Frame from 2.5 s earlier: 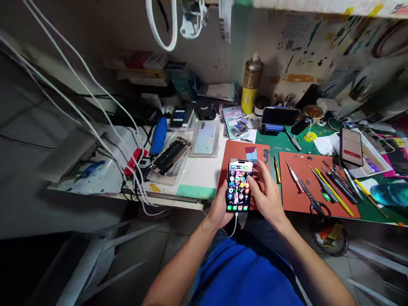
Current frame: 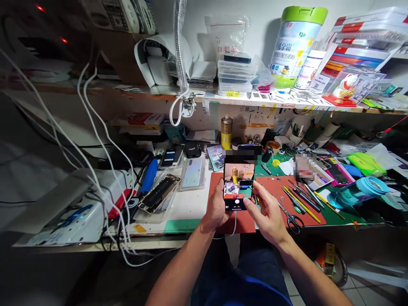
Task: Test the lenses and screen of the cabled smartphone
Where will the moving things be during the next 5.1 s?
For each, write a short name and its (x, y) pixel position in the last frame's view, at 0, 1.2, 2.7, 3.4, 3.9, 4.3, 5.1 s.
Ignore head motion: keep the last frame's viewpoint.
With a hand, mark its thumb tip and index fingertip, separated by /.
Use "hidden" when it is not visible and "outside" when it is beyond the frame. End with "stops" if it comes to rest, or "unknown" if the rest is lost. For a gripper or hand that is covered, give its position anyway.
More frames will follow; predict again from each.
black smartphone with white cable: (238, 183) (238, 181) (232, 171) (236, 172) (235, 172) (235, 172) (234, 193)
left hand: (224, 176)/(239, 176) (224, 174)/(246, 176) (221, 164)/(236, 164) (224, 167)/(238, 167) (223, 167)/(236, 165) (223, 166)/(239, 167) (222, 187)/(244, 190)
right hand: (245, 200)/(246, 181) (246, 206)/(249, 179) (246, 171)/(238, 174) (251, 174)/(241, 174) (250, 173)/(240, 173) (250, 175)/(240, 172) (252, 221)/(252, 203)

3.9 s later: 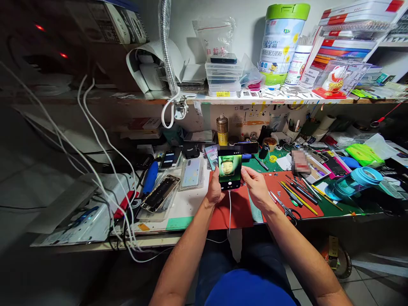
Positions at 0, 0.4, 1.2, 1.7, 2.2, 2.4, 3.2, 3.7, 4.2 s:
black smartphone with white cable: (229, 169) (230, 169) (229, 190) (228, 195) (229, 194) (228, 194) (233, 198) (237, 184) (241, 171)
left hand: (218, 165)/(231, 163) (218, 164)/(234, 165) (218, 184)/(239, 186) (217, 189)/(238, 193) (217, 189)/(238, 192) (217, 188)/(239, 193) (220, 192)/(235, 190) (223, 179)/(240, 179) (225, 165)/(240, 164)
right hand: (242, 169)/(234, 170) (243, 171)/(235, 169) (247, 214)/(246, 198) (238, 243)/(230, 234) (236, 243)/(231, 233) (235, 240)/(230, 229) (237, 219)/(238, 203) (243, 212)/(239, 202) (241, 200)/(237, 190)

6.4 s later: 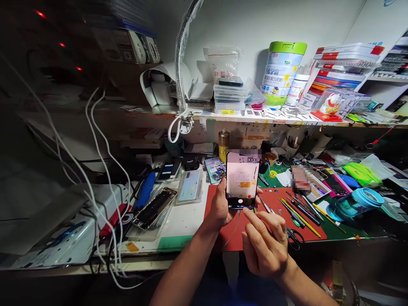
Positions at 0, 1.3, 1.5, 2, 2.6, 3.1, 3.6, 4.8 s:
black smartphone with white cable: (242, 180) (241, 180) (241, 179) (241, 181) (237, 215) (234, 224) (234, 226) (232, 227)
left hand: (226, 174)/(251, 175) (226, 171)/(252, 174) (227, 171)/(252, 174) (227, 173)/(250, 175) (225, 206)/(243, 207) (227, 216)/(235, 210) (224, 219)/(237, 215) (220, 222)/(240, 223)
right hand: (246, 234)/(243, 227) (246, 237)/(240, 231) (246, 237)/(240, 230) (246, 228)/(242, 215) (256, 236)/(252, 224) (252, 233)/(249, 222) (247, 236)/(247, 223) (239, 258)/(234, 246)

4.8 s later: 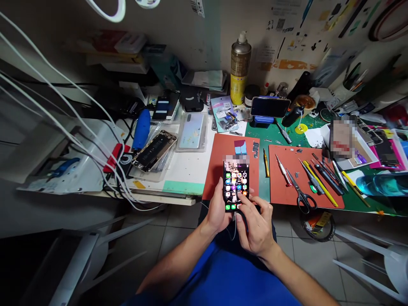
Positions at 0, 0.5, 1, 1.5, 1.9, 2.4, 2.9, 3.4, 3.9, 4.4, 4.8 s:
black smartphone with white cable: (237, 185) (237, 185) (236, 185) (237, 185) (237, 185) (237, 185) (239, 187) (241, 189) (243, 187) (239, 176) (241, 180)
left hand: (223, 178)/(246, 182) (223, 178)/(247, 182) (224, 177)/(246, 181) (224, 177)/(246, 182) (224, 177)/(246, 182) (224, 177)/(245, 178) (225, 179)/(240, 176) (227, 180)/(242, 175) (231, 182)/(241, 178) (228, 169)/(253, 177) (226, 170)/(245, 169)
right hand: (240, 217)/(236, 207) (240, 217)/(236, 207) (240, 217)/(237, 207) (240, 216)/(236, 206) (240, 216)/(236, 206) (244, 210)/(240, 201) (245, 197)/(243, 187) (252, 182)/(251, 172) (234, 185)/(232, 173) (232, 226)/(227, 214) (248, 201)/(246, 188)

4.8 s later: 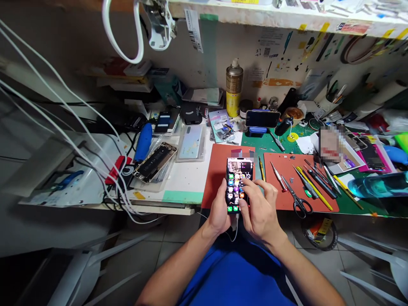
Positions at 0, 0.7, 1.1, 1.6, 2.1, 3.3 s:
left hand: (225, 176)/(243, 175) (226, 178)/(241, 176) (226, 177)/(249, 182) (226, 176)/(250, 184) (228, 180)/(244, 178) (225, 178)/(250, 186)
right hand: (246, 205)/(244, 193) (245, 205)/(242, 193) (242, 222)/(238, 209) (242, 220)/(239, 208) (251, 202)/(248, 191) (239, 241)/(233, 232)

